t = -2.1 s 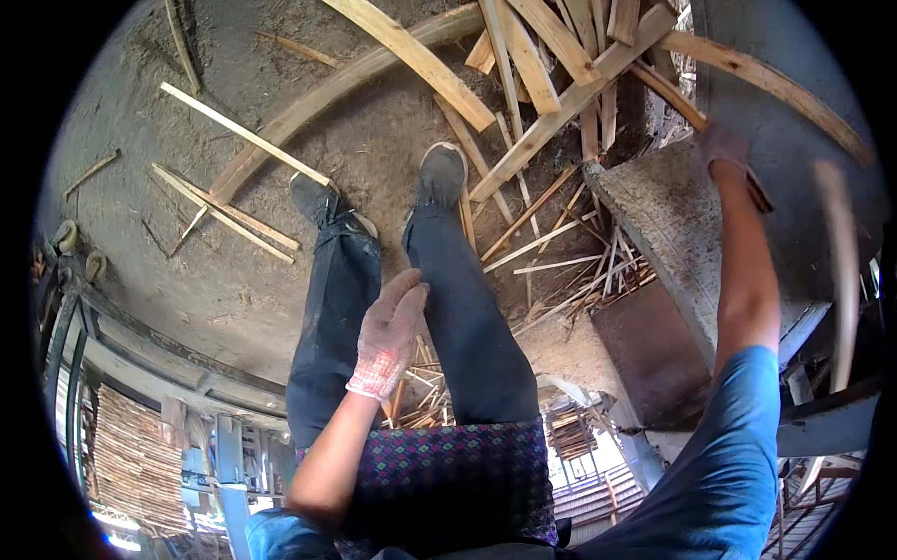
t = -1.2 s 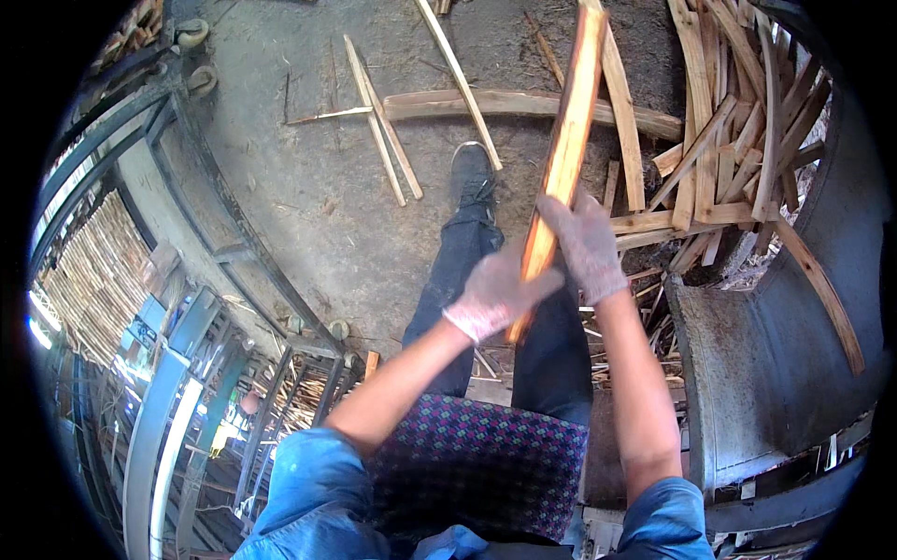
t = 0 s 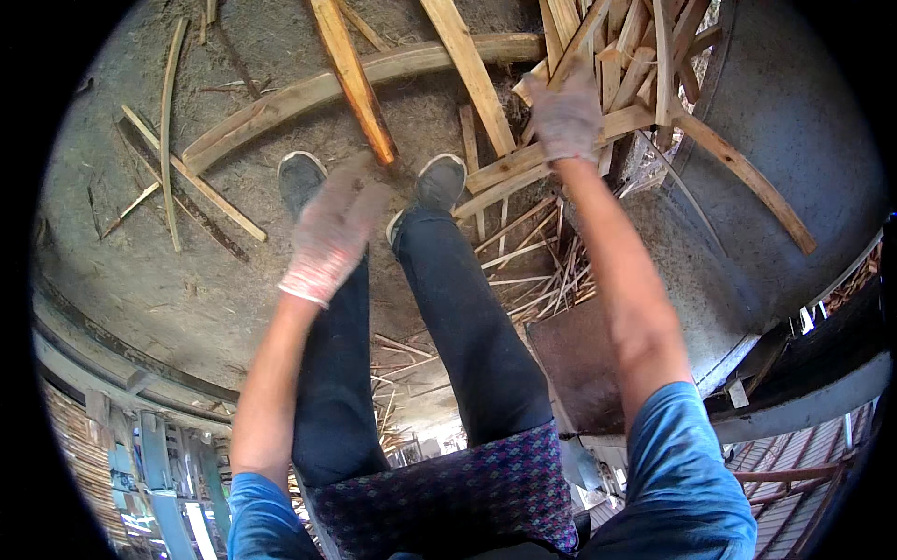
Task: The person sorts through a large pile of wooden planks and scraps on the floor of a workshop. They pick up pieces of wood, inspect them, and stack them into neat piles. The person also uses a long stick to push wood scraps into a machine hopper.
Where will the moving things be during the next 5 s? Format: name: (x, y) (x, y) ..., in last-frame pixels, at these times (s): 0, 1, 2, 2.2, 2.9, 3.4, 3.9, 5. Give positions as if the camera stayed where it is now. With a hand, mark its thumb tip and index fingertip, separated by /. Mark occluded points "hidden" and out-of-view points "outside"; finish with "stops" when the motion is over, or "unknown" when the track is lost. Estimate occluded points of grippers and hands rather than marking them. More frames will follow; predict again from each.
narrow tan wood strip: hidden (203, 166) (178, 171) stops
knotty pale plank: hidden hidden (562, 162) (518, 84) (460, 76) stops
light wooden slat: hidden hidden hidden hidden (529, 80) (489, 25) (441, 1) (441, 1)
left hand: (376, 193)/(358, 160) (176, 122)/(180, 116) (516, 153)/(484, 123) (502, 141)/(473, 123) (445, 123)/(401, 112) (371, 89)/(331, 92) (371, 126)/(343, 115) (314, 208)/(309, 205)
right hand: (523, 71)/(572, 57) (533, 142)/(543, 145) (520, 211)/(532, 202) (519, 166)/(554, 144) (502, 144)/(532, 140) (501, 10)/(542, 12) (570, 1)/outside (438, 140)/(455, 126)

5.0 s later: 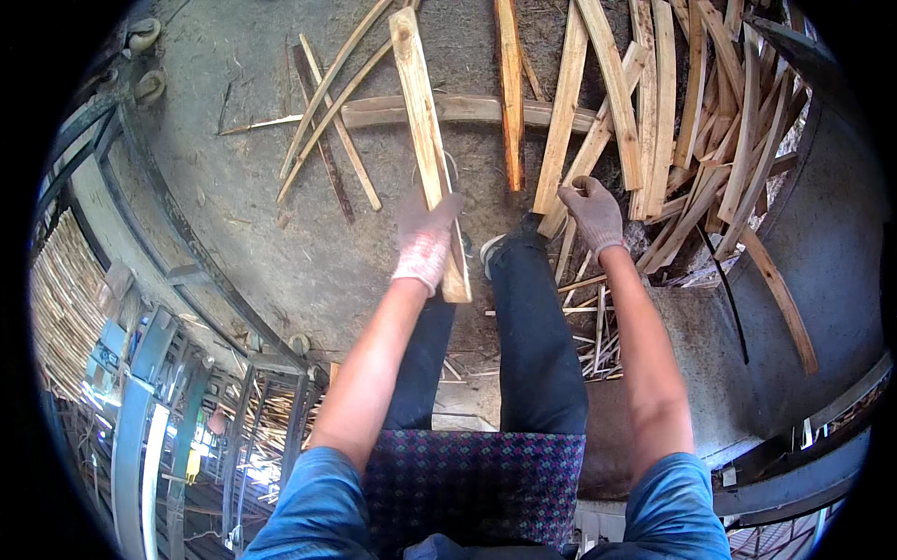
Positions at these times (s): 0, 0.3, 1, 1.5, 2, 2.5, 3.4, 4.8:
orange-brown plank with bark edge: (510, 84) (510, 84) (453, 103) (424, 54) (414, 81) stops
pale tapered plank: (428, 147) (461, 116) (426, 74) (384, 55) (384, 93) stops
large bundle of planks: hidden hidden hidden hidden (685, 164) (619, 136) (575, 117) (522, 134)
left hand: (458, 199)/(448, 196) (478, 145)/(461, 142) (434, 129)/(418, 138) (428, 127)/(385, 95) (656, 166)/(626, 123) (614, 180)/(594, 162) (569, 156)/(541, 134) (521, 170)/(503, 138)
right hand: (560, 189)/(574, 183) (523, 134)/(540, 128) (516, 171)/(516, 154) (728, 157)/(733, 175) (681, 163)/(681, 174) (568, 200)/(598, 198) (595, 112)/(621, 132) outside

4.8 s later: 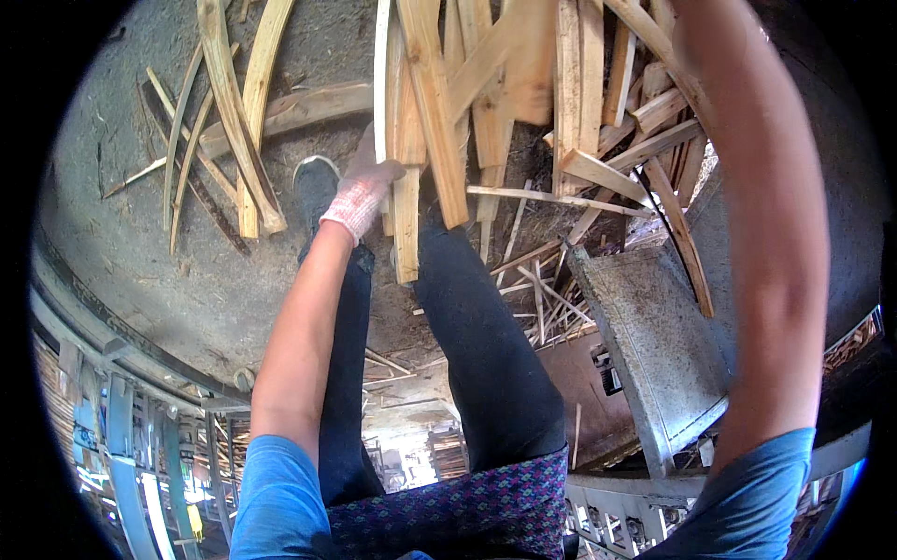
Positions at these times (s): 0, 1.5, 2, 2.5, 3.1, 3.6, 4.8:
large bundle of planks: (418, 112) (469, 109) (437, 129) (435, 155) (473, 336) (418, 313) (390, 303)
left hand: (420, 158)/(397, 119) (416, 101)/(416, 109) (395, 103)/(399, 110) (428, 133)/(419, 129) (507, 426)/(482, 360) (420, 338)/(433, 307) (394, 330)/(405, 324)
right hand: outside (539, 62)/(574, 83) (490, 84)/(499, 95) (485, 99)/(475, 100) (533, 329)/(490, 313) (479, 285)/(444, 273) (407, 332)/(402, 315)

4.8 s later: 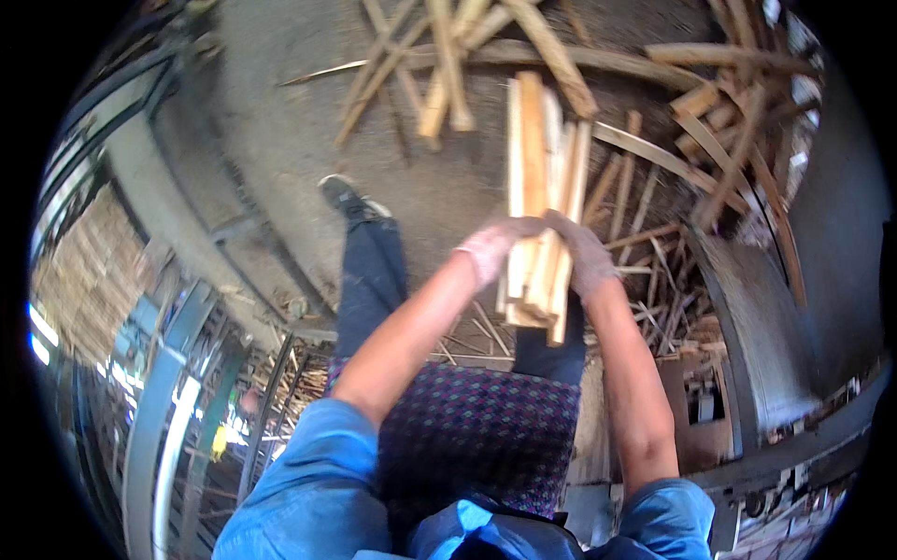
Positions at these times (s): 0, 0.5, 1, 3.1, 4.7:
large bundle of planks: (544, 203) (451, 240) (184, 187) (175, 103) (175, 103)
left hand: (544, 224)/(550, 233) (438, 334)/(462, 324) (238, 189)/(263, 171) (294, 160)/(280, 157) (487, 100)/(481, 96)
right hand: (555, 226)/(549, 225) (458, 307)/(485, 279) (195, 194)/(223, 136) (182, 18)/(183, 7) (539, 130)/(504, 124)

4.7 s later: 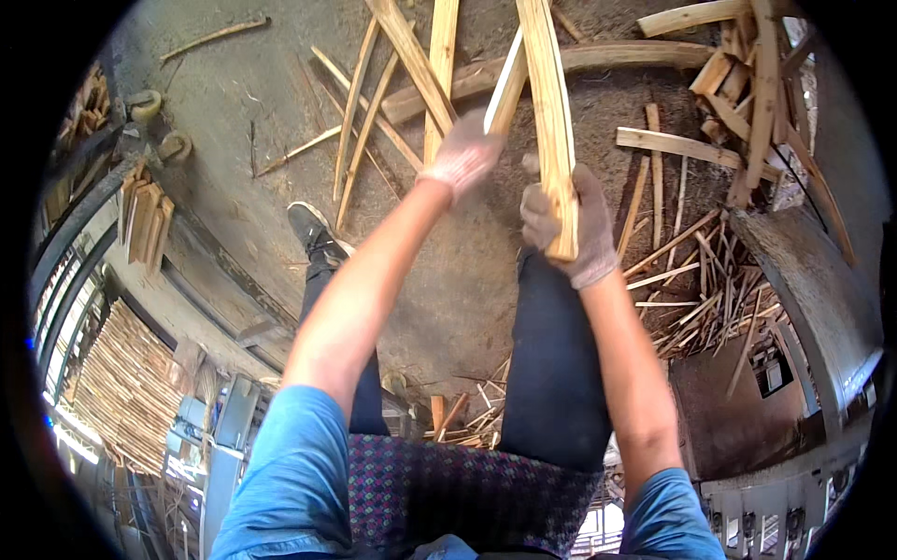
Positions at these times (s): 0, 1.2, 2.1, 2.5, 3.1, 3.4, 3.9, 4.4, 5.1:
pale tapered plank: (413, 56) (411, 90) hidden hidden hidden hidden hidden hidden hidden
long white-edged plank: (549, 112) (531, 122) (456, 152) hidden hidden hidden hidden hidden hidden
small bundle of offcut planks: hidden hidden (417, 125) (492, 250) (829, 427) hidden hidden hidden hidden
left hand: (499, 134)/(489, 130) (464, 204)/(437, 182) (442, 178)/(447, 178) (451, 395)/(463, 344) (657, 502)/(667, 470) outside/(737, 519) (869, 389)/(836, 241) (793, 536)/(763, 438) (668, 350)/(623, 295)
right hand: (583, 166)/(535, 165) (526, 205)/(519, 202) (445, 236)/(454, 232) (494, 390)/(492, 369) (710, 541)/(719, 478) outside outside outside (751, 430)/(769, 388)

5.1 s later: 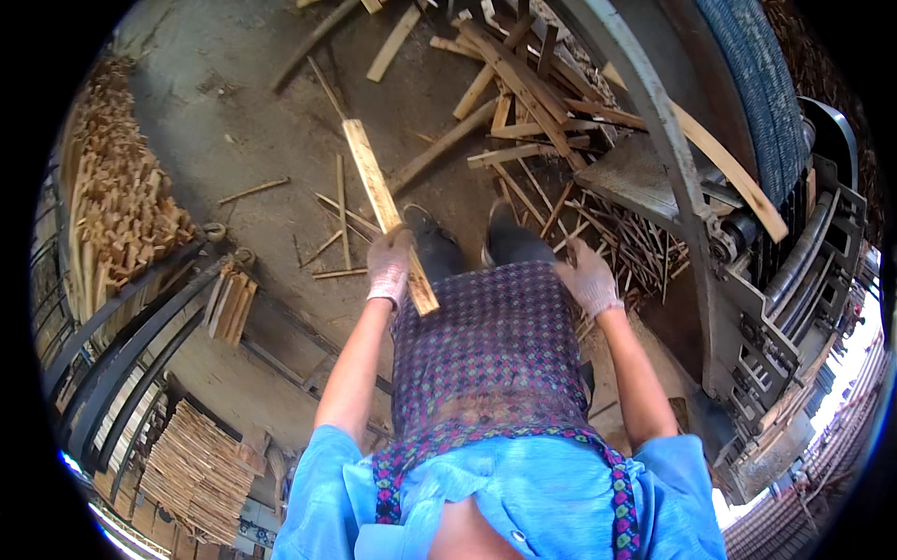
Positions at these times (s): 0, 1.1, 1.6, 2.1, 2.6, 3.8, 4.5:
narrow pale plank: (385, 210) (419, 142) (419, 142) (419, 142) hidden hidden hidden
bunch of wide planks: hidden (534, 111) (499, 139) (432, 168) (433, 160) (426, 146) (426, 146)
pair of pale slats: hidden hidden hidden hidden hidden (547, 160) (472, 176)
left hand: (411, 232)/(410, 231) (510, 127)/(491, 117) (480, 131)/(488, 139) (415, 211)/(423, 209) (443, 181)/(446, 189) (534, 177)/(531, 178) (479, 236)/(478, 225)
right hand: (559, 266)/(572, 243) (533, 106)/(554, 103) (492, 150)/(503, 146) (433, 184)/(432, 179) (452, 178)/(463, 167) (549, 132)/(559, 137) (527, 100)/(542, 111)

